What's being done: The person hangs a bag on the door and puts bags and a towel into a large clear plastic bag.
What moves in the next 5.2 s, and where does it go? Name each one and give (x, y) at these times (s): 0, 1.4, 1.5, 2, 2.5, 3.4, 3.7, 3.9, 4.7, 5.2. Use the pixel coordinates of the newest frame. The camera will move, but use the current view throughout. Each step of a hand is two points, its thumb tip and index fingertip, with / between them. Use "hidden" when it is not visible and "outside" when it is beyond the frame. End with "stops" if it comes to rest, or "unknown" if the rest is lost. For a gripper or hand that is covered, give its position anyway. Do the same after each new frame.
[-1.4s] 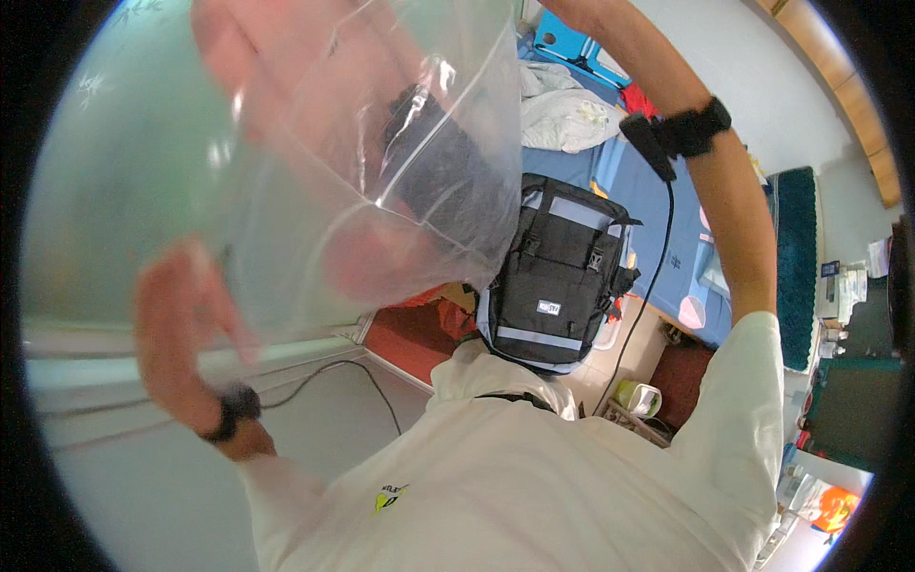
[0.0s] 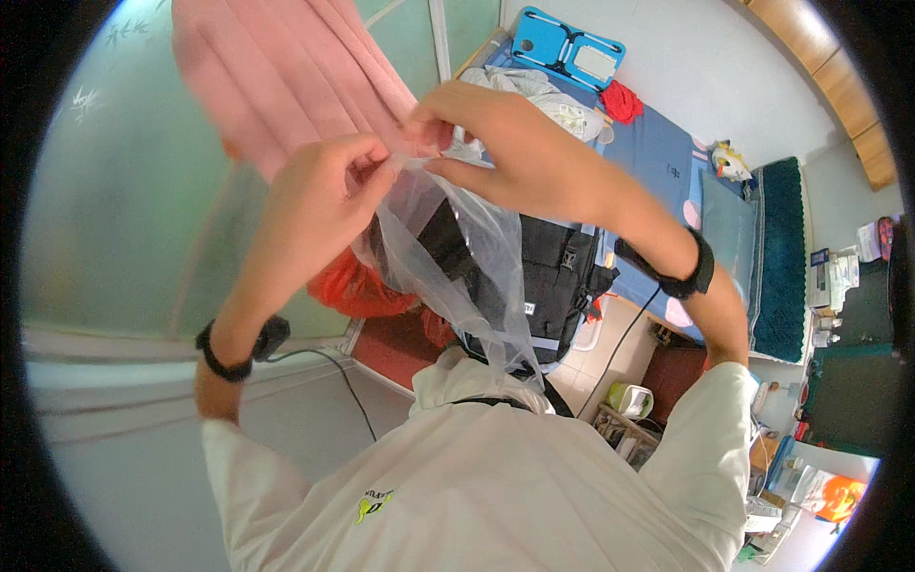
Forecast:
large clear plastic bag: (450, 265) (348, 257) (338, 272) (313, 247) (396, 250) (461, 190) (453, 187) (467, 184) (463, 161) (459, 150)
black backpack with grey stripes: (543, 286) (543, 286) (543, 286) (543, 286) (543, 286) (526, 295) (526, 291) (528, 295) (691, 216) (793, 122)
left hand: (395, 170)/(382, 166) (170, 306)/(174, 314) (190, 359)/(180, 347) (254, 289)/(246, 244) (274, 193)/(294, 213) (285, 106)/(304, 105) (279, 124)/(292, 113) (321, 68)/(331, 72) (313, 36)/(309, 27) outside
right hand: (440, 167)/(423, 132) (447, 188)/(435, 191) (411, 187)/(402, 192) (323, 173)/(325, 178) (456, 129)/(451, 134) (522, 363)/(516, 340) (526, 364)/(520, 341) (534, 363)/(528, 342) (793, 304)/(802, 302) unknown

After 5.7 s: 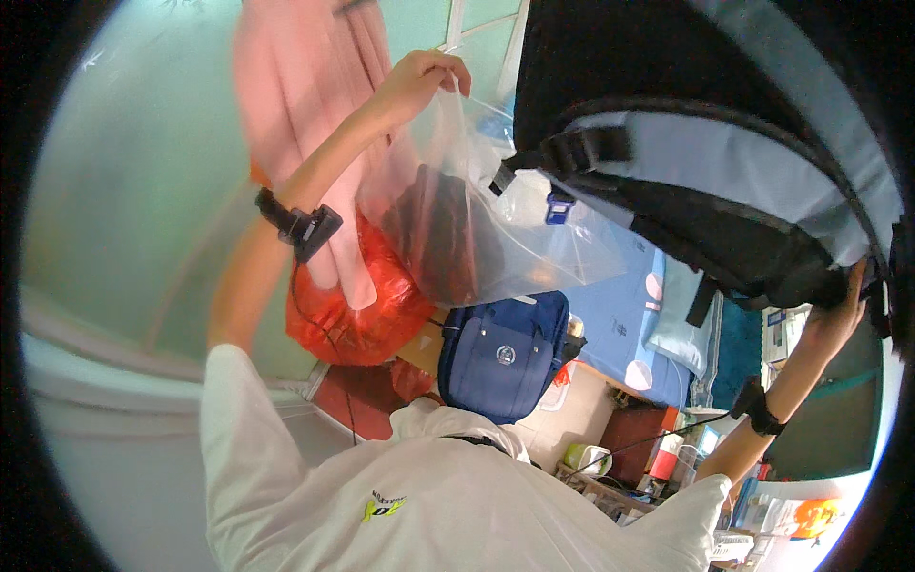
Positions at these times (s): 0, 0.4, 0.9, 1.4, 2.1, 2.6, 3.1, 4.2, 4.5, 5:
large clear plastic bag: (472, 207) (452, 213) (461, 220) (458, 238) (456, 258) (456, 267) (470, 275) (441, 262) (454, 253) (471, 227)
black backpack with grey stripes: (708, 150) (660, 146) (670, 166) (643, 185) (602, 170) (594, 173) (608, 171) (557, 190) (583, 183) (592, 184)
left hand: (445, 73)/(463, 88) (428, 99)/(447, 111) (408, 127)/(442, 110) (413, 107)/(425, 98) (413, 99)/(429, 91) (396, 163)/(417, 147) (374, 204)/(386, 197) (412, 167)/(408, 156) (411, 142)/(414, 131) (446, 82)/(472, 78)
right hand: (844, 272)/(856, 258) (786, 219)/(790, 212) (794, 229)/(791, 223) (792, 261)/(793, 252) (755, 169)/(755, 162) (750, 169)/(751, 157) (754, 174)/(753, 166) (671, 174)/(669, 164) (718, 173)/(715, 160) (718, 182)/(712, 175)

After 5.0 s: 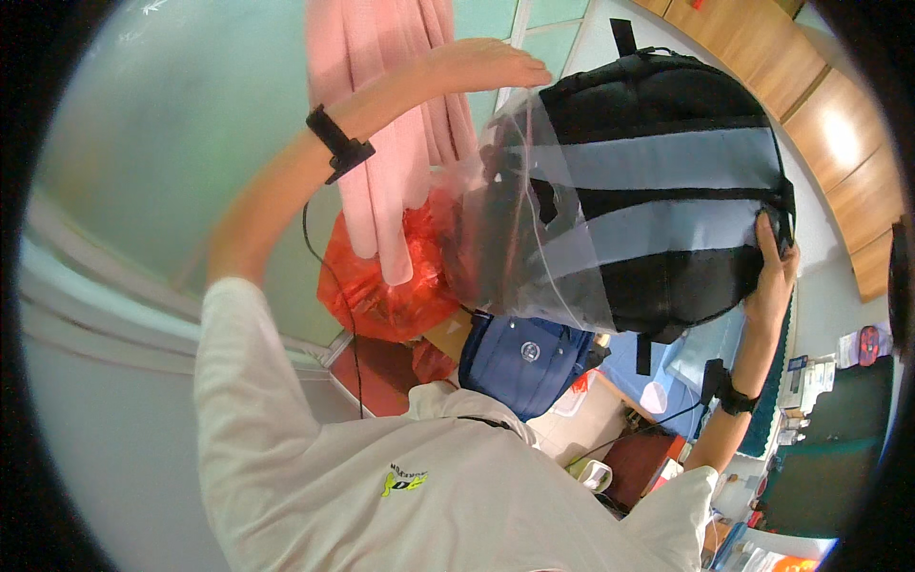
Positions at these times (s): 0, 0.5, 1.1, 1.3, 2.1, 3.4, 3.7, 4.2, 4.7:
large clear plastic bag: (522, 222) (509, 232) (501, 263) (503, 265) (496, 279) (543, 321) (542, 316) (560, 333) (548, 327)
black backpack with grey stripes: (643, 197) (646, 201) (640, 199) (628, 206) (607, 263) (577, 397) (570, 398) (570, 394) (558, 392)
left hand: (515, 78)/(541, 79) (535, 100)/(559, 103) (486, 203)/(494, 196) (490, 197)/(499, 196) (488, 208)/(489, 191) (589, 373)/(585, 355) (590, 372)/(590, 362) (610, 382)/(612, 374) (521, 359)/(517, 338)
right hand: (762, 216)/(758, 208) (756, 213)/(750, 203) (741, 214)/(738, 205) (720, 216)/(715, 206) (675, 286)/(684, 251) (632, 445)/(616, 440) (606, 445)/(607, 445) (611, 437)/(606, 432) (608, 448)/(603, 445)

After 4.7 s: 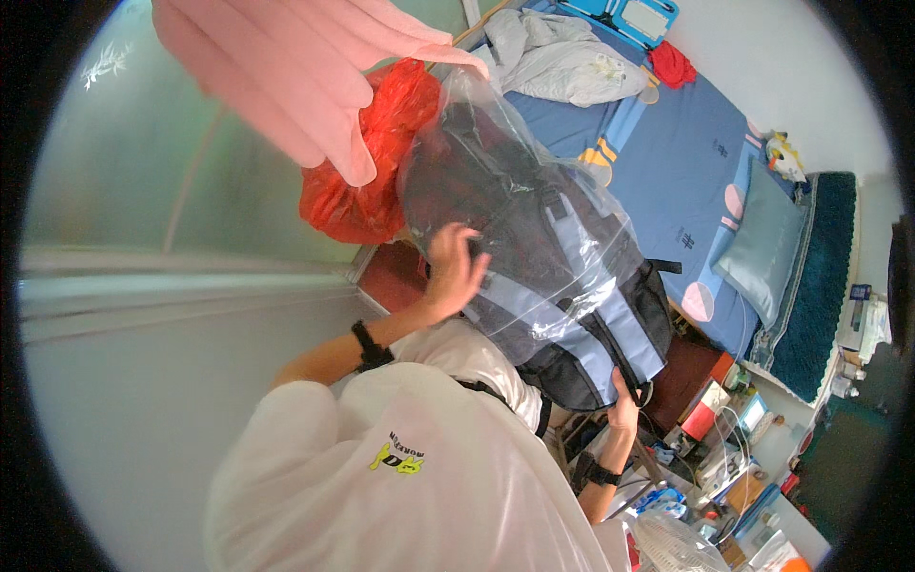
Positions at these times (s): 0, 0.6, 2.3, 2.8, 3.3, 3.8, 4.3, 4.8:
large clear plastic bag: (515, 214) (514, 218) (482, 201) (496, 199) (495, 205) (502, 204) stops
black backpack with grey stripes: (569, 293) (570, 294) (622, 41) (383, 93) (357, 99) stops
left hand: (484, 258)/(473, 232) (438, 243)/(447, 251) (463, 265)/(481, 272) (463, 273)/(475, 281) (444, 257)/(459, 265) (451, 268)/(461, 276) (438, 256)/(436, 286) (476, 269)/(460, 256)
right hand: (619, 370)/(618, 364) (630, 373)/(618, 359) outside (332, 29)/(343, 33) (338, 91)/(353, 104) (543, 290)/(546, 261) (488, 261)/(490, 224) (458, 306)/(449, 288)

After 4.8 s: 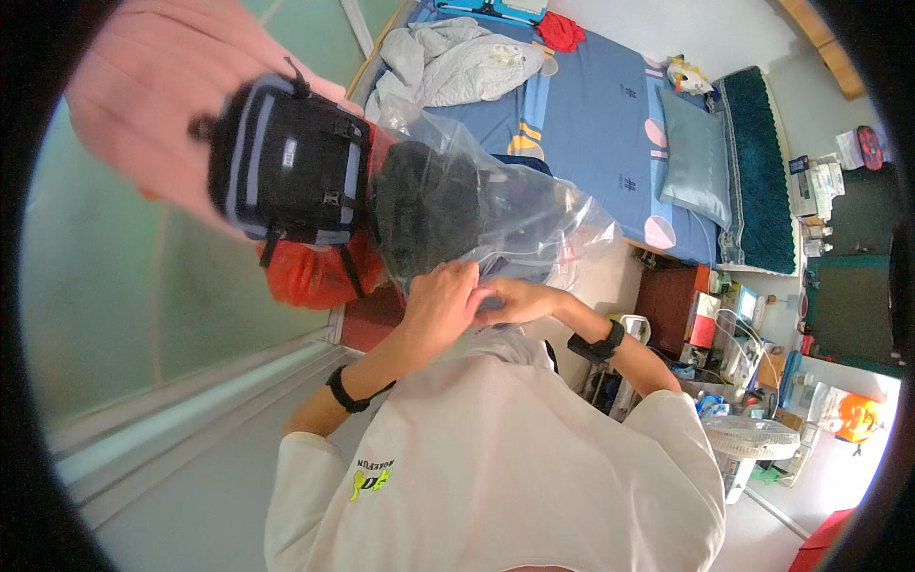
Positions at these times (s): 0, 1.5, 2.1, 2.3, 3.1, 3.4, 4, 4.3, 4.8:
large clear plastic bag: (486, 214) (562, 210) (517, 195) (527, 197) (477, 208) (492, 218) (483, 250) (473, 239) (488, 246)
plain black bag: (429, 207) (498, 218) (727, 253) (817, 219) outside (338, 120) (349, 206) (345, 176) (345, 176)
left hand: (487, 285)/(468, 279) (397, 186)/(405, 183) (393, 213)/(394, 223) (388, 210)/(387, 216) (477, 258)/(465, 221) (473, 282)/(485, 255) (467, 284)/(487, 273) (438, 273)/(453, 256) (424, 309)/(439, 285)
right hand: (479, 325)/(461, 313) (582, 239)/(598, 180) (786, 326)/(808, 281) (813, 323)/(831, 286) unknown

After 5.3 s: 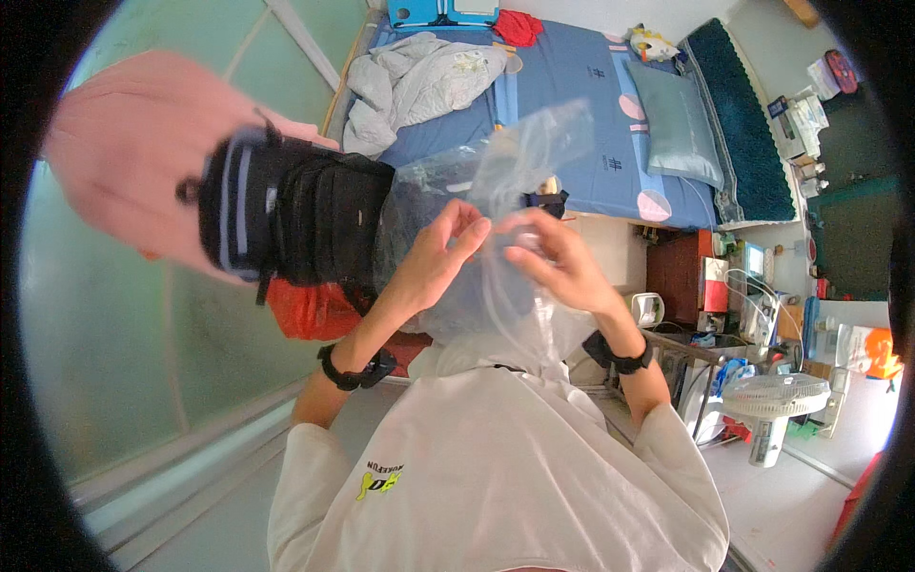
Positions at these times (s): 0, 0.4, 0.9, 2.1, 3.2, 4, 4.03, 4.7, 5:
large clear plastic bag: (479, 236) (464, 233) (431, 225) (350, 266) (357, 231) (438, 229) (438, 230) (471, 244) (465, 237)
navy blue backpack: (479, 250) (479, 250) (479, 250) (470, 246) (602, 100) (751, 24) (749, 22) (747, 31) (708, 63)
left hand: (483, 232)/(476, 232) (437, 243)/(428, 251) (283, 236)/(297, 240) (222, 254)/(229, 244) (270, 241)/(283, 250) (450, 165)/(445, 189) (455, 165)/(450, 189) (514, 159)/(511, 179) (445, 156)/(454, 177)
right hand: (516, 254)/(510, 231) (436, 272)/(441, 268) (551, 216)/(547, 226) (509, 320)/(497, 300) (714, 162)/(722, 132) (883, 241)/(881, 216) (878, 240)/(876, 214) (842, 244)/(842, 221) (837, 248)/(834, 226)

